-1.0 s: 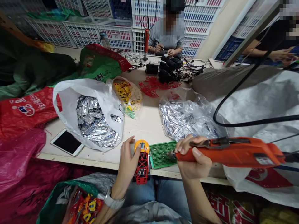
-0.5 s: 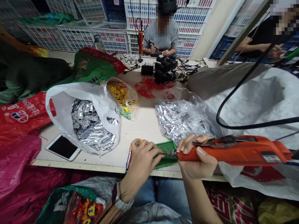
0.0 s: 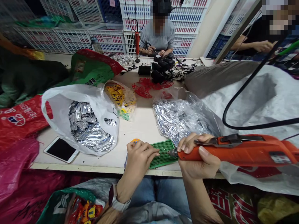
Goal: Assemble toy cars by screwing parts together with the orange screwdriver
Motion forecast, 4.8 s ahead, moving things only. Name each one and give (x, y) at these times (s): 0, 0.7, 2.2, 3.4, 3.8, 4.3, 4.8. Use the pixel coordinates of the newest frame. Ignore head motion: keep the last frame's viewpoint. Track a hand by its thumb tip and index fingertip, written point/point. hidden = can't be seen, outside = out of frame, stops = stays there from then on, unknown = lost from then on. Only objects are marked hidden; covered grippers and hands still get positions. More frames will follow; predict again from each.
orange electric screwdriver: (236, 151) (204, 144) (124, 123) (137, 117) (136, 115) (184, 124) (183, 124)
orange and red toy car body: (133, 151) (138, 153) (137, 157) (137, 155) (136, 155) (126, 155) (128, 158)
left hand: (160, 152)/(159, 151) (146, 156)/(145, 144) (140, 162)/(137, 148) (139, 162)/(137, 148) (139, 162)/(137, 148) (131, 163)/(117, 147) (133, 164)/(117, 151)
right hand: (198, 149)/(200, 142) (176, 144)/(178, 139) (120, 132)/(122, 130) (130, 126)/(131, 125) (128, 125)/(129, 122) (169, 127)/(172, 123) (167, 129)/(170, 125)

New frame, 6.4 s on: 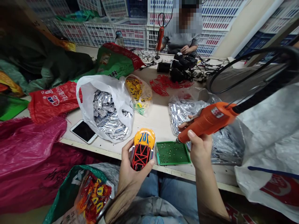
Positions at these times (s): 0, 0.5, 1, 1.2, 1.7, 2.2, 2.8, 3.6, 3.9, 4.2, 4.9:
orange electric screwdriver: (208, 121) (235, 101) stops
orange and red toy car body: (143, 149) (138, 151) (138, 155) (137, 155) (149, 153) (124, 149) (96, 144) (142, 164) (146, 165) (149, 168) (147, 168)
black toy car chassis: hidden (142, 162) (143, 166) (142, 166) (156, 162) (149, 153) (141, 143) (139, 139) stops
left hand: (150, 158)/(136, 140) (134, 153)/(148, 151) (131, 159)/(154, 159) (130, 158)/(154, 163) (152, 168)/(145, 142) unknown
right hand: (187, 130)/(186, 126) (206, 142)/(222, 132) (160, 147)/(153, 140) (157, 150)/(152, 144) (161, 149)/(159, 141) (143, 142)/(141, 147) (142, 136)/(144, 142) (152, 147)/(149, 144) (154, 149)/(153, 144) (160, 152)/(158, 154) (160, 152)/(156, 157)

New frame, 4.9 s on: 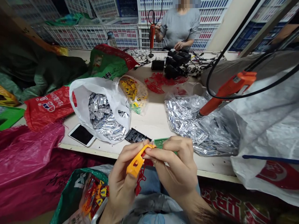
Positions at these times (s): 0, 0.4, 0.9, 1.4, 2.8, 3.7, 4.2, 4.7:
orange electric screwdriver: (227, 93) (227, 93) (227, 93) (227, 93) hidden (162, 157) (157, 161) (152, 165)
orange and red toy car body: (140, 165) (141, 167) (140, 157) (146, 156) (148, 175) (149, 183) stops
left hand: (135, 167)/(142, 151) (141, 175)/(143, 155) (142, 158)/(143, 146) (145, 158)/(147, 146) (151, 157)/(144, 156) (148, 165)/(143, 164) stops
right hand: (154, 149)/(149, 153) (148, 153)/(145, 147) (146, 152)/(145, 148) (149, 152)/(148, 148) unknown

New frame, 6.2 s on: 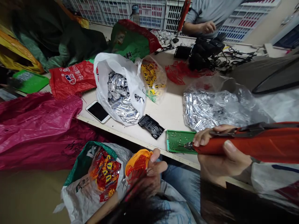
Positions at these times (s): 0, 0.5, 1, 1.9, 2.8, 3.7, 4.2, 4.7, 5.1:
orange electric screwdriver: (250, 142) (252, 134) (250, 154) (196, 145) (193, 141) (197, 142) (196, 140) stops
orange and red toy car body: (138, 169) (139, 187) (153, 163) stops
left hand: (141, 150)/(152, 162) (144, 168)/(150, 178) (157, 149)/(150, 146) stops
right hand: (229, 139)/(219, 131) (286, 145)/(223, 121) (264, 167)/(199, 145) (217, 156)/(170, 144) (210, 150)/(165, 142) (206, 151)/(167, 141) (211, 151)/(168, 141) (210, 153)/(168, 142) (207, 154)/(168, 142)

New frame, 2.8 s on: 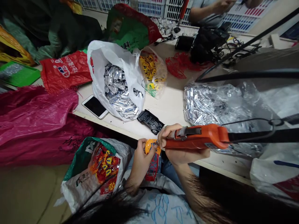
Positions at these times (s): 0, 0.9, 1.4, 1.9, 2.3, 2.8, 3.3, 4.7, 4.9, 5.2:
orange electric screwdriver: (195, 137) (200, 139) (199, 136) (197, 137) (197, 137) (200, 138) (199, 139) (248, 141) (243, 140) (236, 137)
orange and red toy car body: (152, 159) (153, 158) (153, 157) (152, 157) (152, 157) (153, 157) (152, 157) (126, 133) (130, 138) (135, 140)
left hand: (155, 145)/(150, 143) (155, 145)/(150, 143) (155, 145)/(149, 143) (155, 145)/(150, 143) (154, 145)/(149, 143) (156, 145)/(149, 142) (155, 145)/(149, 143) (136, 144)/(142, 138) (136, 147)/(143, 142) (142, 147)/(143, 143)
right hand: (215, 147)/(166, 138) (210, 148)/(168, 138) (215, 148)/(169, 137) (215, 150)/(169, 138) (211, 151)/(168, 138) (207, 150)/(167, 137) (207, 150)/(167, 138) (269, 145)/(217, 132) unknown

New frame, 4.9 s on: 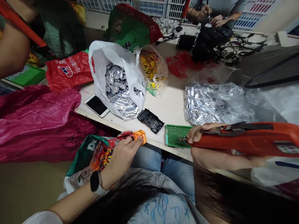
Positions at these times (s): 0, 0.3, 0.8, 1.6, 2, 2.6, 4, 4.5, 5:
orange electric screwdriver: (240, 138) (233, 136) (194, 126) (190, 130) (188, 130) (186, 130) hidden hidden hidden
orange and red toy car body: (130, 138) (135, 140) (138, 142) stops
left hand: (136, 146)/(143, 141) (141, 146)/(143, 143) (146, 143)/(149, 137) (149, 143)/(151, 136) (151, 143)/(152, 136) (151, 143)/(152, 137) stops

